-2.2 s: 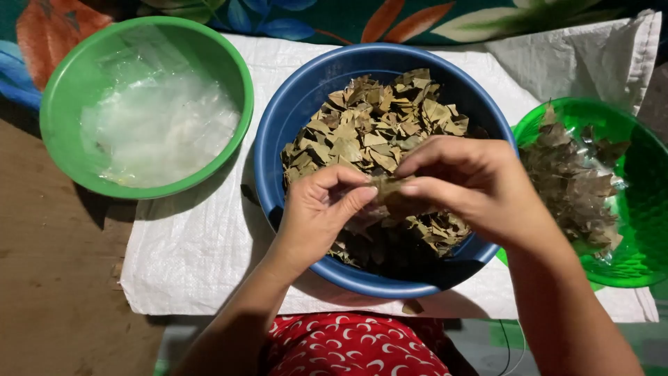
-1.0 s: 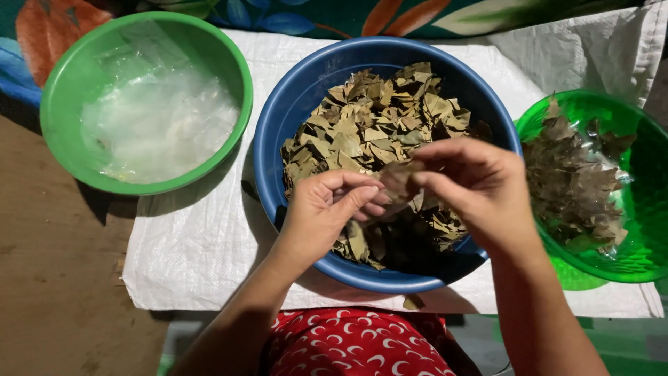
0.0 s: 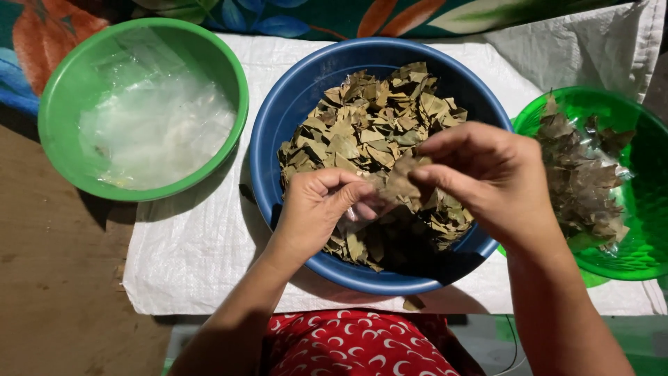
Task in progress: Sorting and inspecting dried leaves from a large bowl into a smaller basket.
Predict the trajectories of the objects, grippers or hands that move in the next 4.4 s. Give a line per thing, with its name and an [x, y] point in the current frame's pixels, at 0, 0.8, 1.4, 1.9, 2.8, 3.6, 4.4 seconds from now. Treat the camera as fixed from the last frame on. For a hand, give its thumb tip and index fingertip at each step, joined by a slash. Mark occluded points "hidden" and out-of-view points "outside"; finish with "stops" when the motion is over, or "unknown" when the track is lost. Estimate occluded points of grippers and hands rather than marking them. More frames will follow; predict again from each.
small clear plastic packet of leaves: [376, 194] [375, 191] [377, 183] [371, 182] [372, 179] [366, 177] [370, 190]
brown dried leaf: [407, 180] [398, 205] [423, 179] [420, 162] [404, 173] [412, 169] [389, 184]
left hand: [369, 189]/[376, 190] [368, 195]/[361, 171] [355, 174]/[360, 164] [353, 177]/[345, 162] [354, 178]/[350, 169] [345, 173]/[346, 171] [370, 195]/[335, 139]
right hand: [417, 173]/[419, 154] [406, 201]/[408, 177] [425, 177]/[437, 150] [432, 158]/[429, 127] [399, 175]/[413, 143] [426, 166]/[449, 156] [400, 188]/[414, 181]

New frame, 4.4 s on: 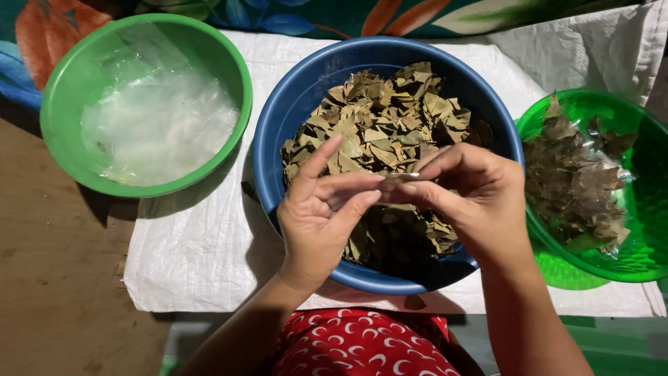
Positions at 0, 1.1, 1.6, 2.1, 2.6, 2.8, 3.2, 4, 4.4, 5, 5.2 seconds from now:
small clear plastic packet of leaves: [376, 190] [369, 199] [358, 185] [344, 177] [364, 187] [368, 187] [372, 192] [371, 194] [366, 191] stops
brown dried leaf: [395, 185] [380, 196] [356, 184] [343, 175] hidden hidden hidden hidden hidden hidden hidden
olive dried leaf: hidden hidden hidden hidden [443, 166] [431, 175] [414, 171] [417, 179] [406, 172] [389, 172] [385, 172]
left hand: [376, 195]/[341, 139] [392, 211]/[368, 146] [347, 179]/[346, 169] [341, 172]/[333, 159] [354, 183]/[356, 178] [360, 189]/[359, 183] [366, 194]/[355, 171] [356, 188]/[351, 183] [352, 185]/[353, 184] [358, 189]/[363, 199] [355, 186]/[369, 197]
right hand: [406, 189]/[420, 182] [393, 189]/[395, 186] [409, 172]/[404, 170] [378, 240]/[377, 231] [436, 188]/[453, 143] [429, 179]/[432, 171] [418, 179]/[434, 175] [412, 184]/[429, 180] [397, 176]/[405, 163] [378, 174]/[392, 166] [377, 174]/[390, 166]

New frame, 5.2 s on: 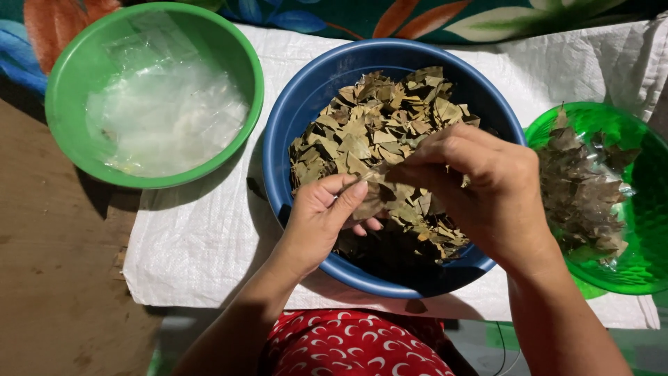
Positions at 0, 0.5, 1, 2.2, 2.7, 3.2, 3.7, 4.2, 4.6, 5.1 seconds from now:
small clear plastic packet of leaves: [374, 194] [380, 196] [383, 203] [370, 208] [370, 202] [387, 197] stops
olive dried leaf: [401, 174] [421, 175] [416, 176] [385, 199] [388, 195] [402, 187] [394, 195] [383, 198] [387, 202] hidden
left hand: [366, 187]/[378, 199] [371, 193]/[388, 192] [373, 203]/[388, 221] [390, 219]/[376, 156] [383, 215]/[348, 136] [372, 206]/[347, 136] [374, 204]/[345, 126] [365, 198]/[335, 125] [362, 193]/[345, 122] [367, 196]/[360, 140]
right hand: [392, 176]/[406, 168] [409, 183]/[432, 168] [416, 172]/[438, 163] [392, 208]/[391, 201] [401, 200]/[406, 195] [431, 186]/[433, 186] [416, 198]/[426, 196] [398, 212]/[408, 211] [407, 201]/[419, 197] [399, 200]/[408, 193]

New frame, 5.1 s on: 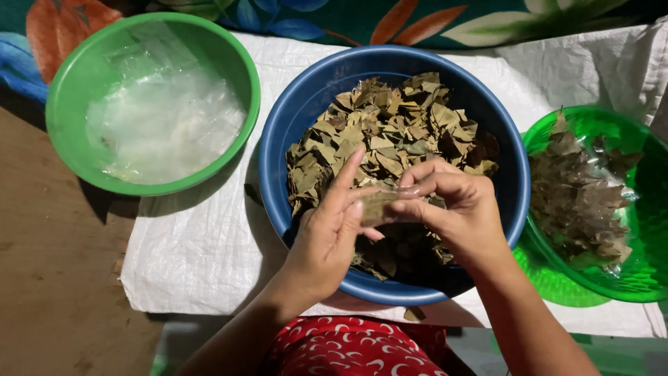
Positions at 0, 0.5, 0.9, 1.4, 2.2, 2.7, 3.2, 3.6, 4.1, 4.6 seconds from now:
small clear plastic packet of leaves: [378, 208] [357, 191] [358, 192] [366, 201] [367, 204] [373, 206] [371, 211] [369, 206] [360, 204] [368, 208]
small dried leaf piece: hidden hidden hidden [401, 192] [407, 185] [426, 183] [402, 199] [393, 196] [380, 196] [400, 198]
left hand: [361, 205]/[354, 149] [352, 189]/[354, 180] [341, 177]/[356, 185] [349, 188]/[354, 176] [346, 179]/[356, 191] [353, 186]/[363, 191] [359, 194]/[366, 195] [353, 192]/[359, 191] [347, 189]/[353, 188] [353, 192]/[356, 192]
right hand: [394, 209]/[403, 201] [385, 219]/[382, 203] [391, 227]/[381, 210] [405, 194]/[403, 189] [407, 173]/[401, 173] [421, 187]/[438, 182] [401, 197]/[416, 194] [399, 197]/[402, 208] [383, 204]/[384, 202] [403, 187]/[419, 186]

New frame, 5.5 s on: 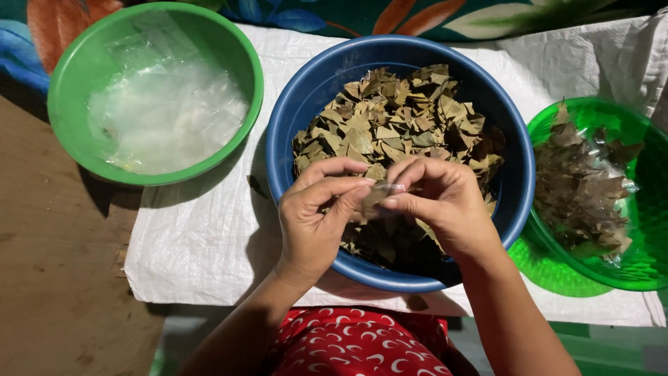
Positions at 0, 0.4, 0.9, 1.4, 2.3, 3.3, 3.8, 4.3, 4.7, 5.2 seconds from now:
tan dried leaf piece: hidden hidden hidden hidden hidden hidden [428, 172] [396, 188] [387, 188] [387, 200]
left hand: [368, 185]/[372, 182] [363, 185]/[366, 172] [362, 182]/[371, 177] [365, 184]/[375, 176] [369, 188]/[375, 176] [351, 172]/[364, 171] [362, 184]/[369, 175] [373, 192]/[379, 179] [368, 189]/[375, 177] [391, 214]/[372, 162]
right hand: [377, 204]/[392, 196] [426, 175]/[432, 169] [421, 193]/[420, 183] [435, 176]/[438, 172] [421, 183]/[419, 182] [372, 173]/[375, 174] [436, 182]/[435, 168] [399, 197]/[399, 193] [394, 200]/[387, 210] [402, 201]/[393, 209]

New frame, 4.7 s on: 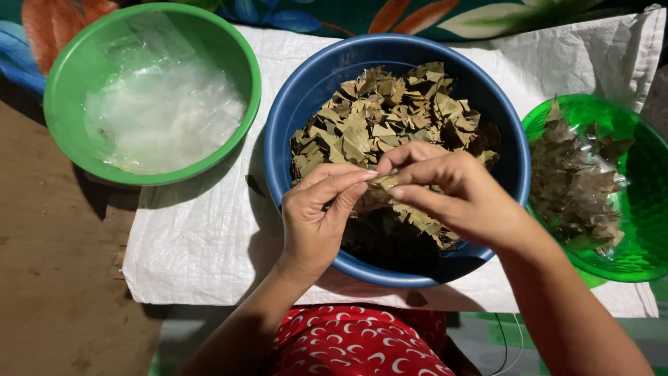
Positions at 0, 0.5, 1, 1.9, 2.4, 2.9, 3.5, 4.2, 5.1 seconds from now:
small clear plastic packet of leaves: [374, 193] [371, 200] [378, 204] [384, 209] [380, 195] [493, 163] [582, 226] [568, 206] [569, 209]
tan dried leaf piece: [384, 182] [384, 194] [392, 198] hidden hidden hidden hidden hidden hidden
left hand: [365, 183]/[372, 171] [388, 208]/[369, 156] [398, 224]/[372, 151] [402, 222]/[403, 196] [370, 187]/[374, 182] [372, 193]/[376, 175] [376, 194]/[378, 180] stops
right hand: [391, 193]/[384, 204] [399, 195]/[390, 203] [393, 205]/[392, 189] [389, 216]/[413, 214] [392, 226]/[377, 187] [534, 166]/[518, 162] [602, 247]/[605, 239] [553, 214]/[551, 206] [438, 180]/[437, 177]

